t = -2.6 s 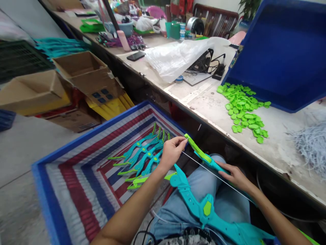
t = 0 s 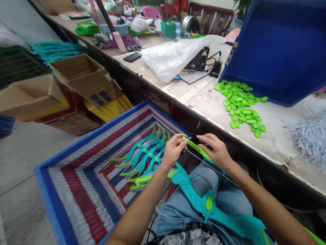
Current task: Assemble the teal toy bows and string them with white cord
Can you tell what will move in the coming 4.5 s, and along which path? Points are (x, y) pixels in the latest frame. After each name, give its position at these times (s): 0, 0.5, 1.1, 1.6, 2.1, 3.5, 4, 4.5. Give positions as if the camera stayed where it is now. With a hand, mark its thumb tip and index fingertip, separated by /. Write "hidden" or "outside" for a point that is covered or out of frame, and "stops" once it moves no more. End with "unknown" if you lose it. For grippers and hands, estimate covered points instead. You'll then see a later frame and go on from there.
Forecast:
teal toy bow with green tips: (232, 172) (230, 176) (232, 176) (233, 176) (236, 177) (241, 179) (237, 182) (237, 182)
teal toy bow with green tips: (209, 203) (209, 203) (209, 203) (209, 203) (209, 203) (209, 203) (209, 211) (220, 218)
white bow cord: (224, 177) (221, 177) (223, 176) (231, 180) (234, 185) (235, 206) (216, 204) (216, 204)
white bow cord: (194, 221) (194, 221) (194, 221) (194, 221) (194, 221) (194, 221) (194, 240) outside
left hand: (188, 140)/(187, 137) (188, 141)/(185, 139) (189, 135)/(192, 138) (184, 131)/(184, 132) (187, 134)/(186, 136) (188, 147)/(191, 148) (163, 209)/(164, 212) (146, 180)/(149, 177)
right hand: (201, 146)/(196, 140) (188, 140)/(189, 143) (206, 121)/(205, 122) (191, 138)/(189, 139) (187, 136)/(182, 130) (193, 145)/(191, 148) (167, 170)/(163, 168) (168, 182)/(165, 169)

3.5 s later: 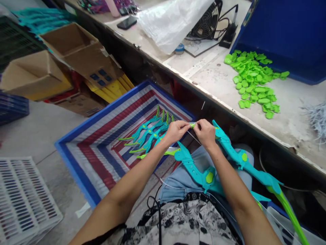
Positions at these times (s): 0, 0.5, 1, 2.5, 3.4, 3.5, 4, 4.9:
teal toy bow with green tips: (209, 178) (206, 184) (216, 191) (201, 209) (189, 208) (187, 202) (188, 201) (203, 205)
white bow cord: (234, 181) (226, 175) stops
white bow cord: (194, 191) (193, 205) (184, 213) (180, 206) (173, 201) (169, 202) (176, 201) (184, 202)
left hand: (191, 126)/(193, 127) (165, 180)/(167, 182) (148, 154)/(152, 152) (159, 136)/(159, 134) (149, 128)/(150, 130) (149, 128)/(150, 130) (156, 131)/(155, 134) (163, 134)/(164, 136)
right hand: (195, 124)/(193, 128) (169, 148)/(166, 145) (171, 158)/(167, 147) (160, 137)/(160, 138) (154, 138)/(154, 142) (154, 134)/(154, 138) (155, 131)/(149, 130) (164, 130)/(164, 132)

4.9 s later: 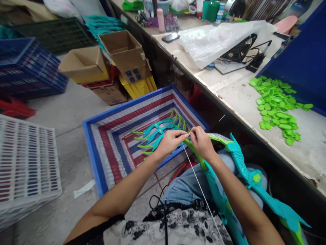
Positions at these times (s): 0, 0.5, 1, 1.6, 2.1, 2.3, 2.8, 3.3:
teal toy bow with green tips: (256, 179) (259, 183) (251, 196) (247, 183) (168, 156) (149, 136) (157, 126) (159, 130)
teal toy bow with green tips: (226, 208) (229, 206) (233, 196) (238, 186) (159, 152) (140, 137) (152, 127) (155, 130)
white bow cord: (236, 191) (236, 191) (260, 177) (251, 164) (174, 137) (135, 127) (149, 121) hidden
white bow cord: (206, 201) (209, 213) (228, 186) (246, 161) (170, 136) (130, 130) (147, 127) hidden
left hand: (190, 135)/(189, 138) (197, 190)/(205, 186) unknown
right hand: (190, 132)/(189, 134) (240, 171)/(247, 163) (250, 185)/(240, 179) (267, 173)/(259, 168) (233, 120)/(230, 118) (195, 108)/(194, 106) (185, 106)/(187, 100) (185, 106)/(187, 99)

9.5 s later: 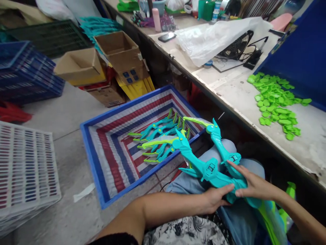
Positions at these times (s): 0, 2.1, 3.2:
teal toy bow with green tips: (233, 161) (242, 174) (238, 159)
teal toy bow with green tips: (216, 178) (252, 211) (231, 193)
teal toy bow with green tips: (210, 169) (215, 173) (238, 218)
left hand: (234, 186)/(235, 182) (215, 185)/(229, 190) (251, 172)/(240, 159)
right hand: (233, 191)/(227, 160) (242, 234)/(237, 239) (217, 197)/(225, 178)

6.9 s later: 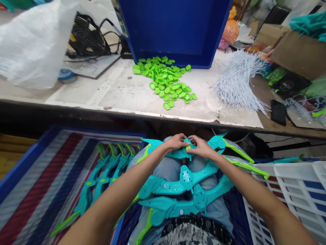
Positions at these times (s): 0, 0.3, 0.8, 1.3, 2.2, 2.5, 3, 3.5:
teal toy bow with green tips: (186, 178) (186, 178) (186, 178) (186, 178) (186, 178) (186, 178) (186, 179) (187, 186)
small green plastic cap: (188, 148) (188, 148) (186, 144) hidden hidden hidden hidden (182, 143)
small green plastic cap: hidden hidden hidden (196, 113) (192, 150) (191, 154) hidden hidden
left hand: (190, 145)/(188, 142) (189, 144)/(187, 140) (185, 157)/(189, 144) (189, 152)/(189, 146) (193, 146)/(193, 146) (195, 149)/(190, 147) (191, 152)/(190, 145) (177, 150)/(187, 149)
right hand: (187, 152)/(186, 139) (186, 151)/(186, 137) (164, 108)/(166, 105) (200, 112)/(199, 116) (190, 154)/(189, 149) (189, 154)/(192, 138) (197, 168)/(198, 159) (226, 144)/(220, 145)

